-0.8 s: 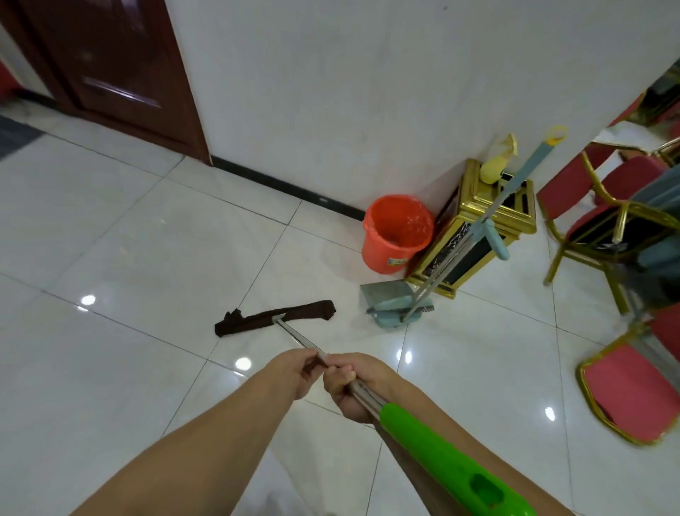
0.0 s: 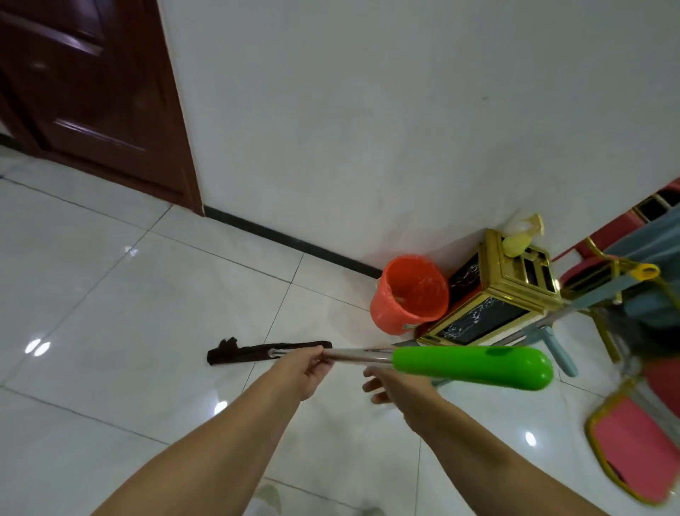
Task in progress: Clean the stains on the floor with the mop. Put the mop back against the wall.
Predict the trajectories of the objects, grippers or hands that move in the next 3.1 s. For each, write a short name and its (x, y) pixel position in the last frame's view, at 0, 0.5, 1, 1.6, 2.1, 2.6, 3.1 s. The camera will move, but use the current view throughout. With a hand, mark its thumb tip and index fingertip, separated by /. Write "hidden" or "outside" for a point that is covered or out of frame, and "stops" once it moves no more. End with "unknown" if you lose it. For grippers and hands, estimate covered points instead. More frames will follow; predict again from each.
mop with green grip and dark cloth head: (348, 356) (323, 303) (302, 192) (269, 135) (214, 71) (203, 45) (214, 29)
left hand: (324, 350)/(324, 350) (299, 325)/(300, 314) (306, 232)/(304, 228) (272, 171)/(267, 169) (220, 112)/(216, 105) (203, 78)/(203, 77) (207, 49)/(208, 50)
right hand: (368, 363)/(364, 363) (317, 301)/(313, 295) (298, 182)/(298, 178) (267, 117)/(265, 113) (202, 51)/(200, 44) (189, 26)/(191, 26) (206, 18)/(210, 23)

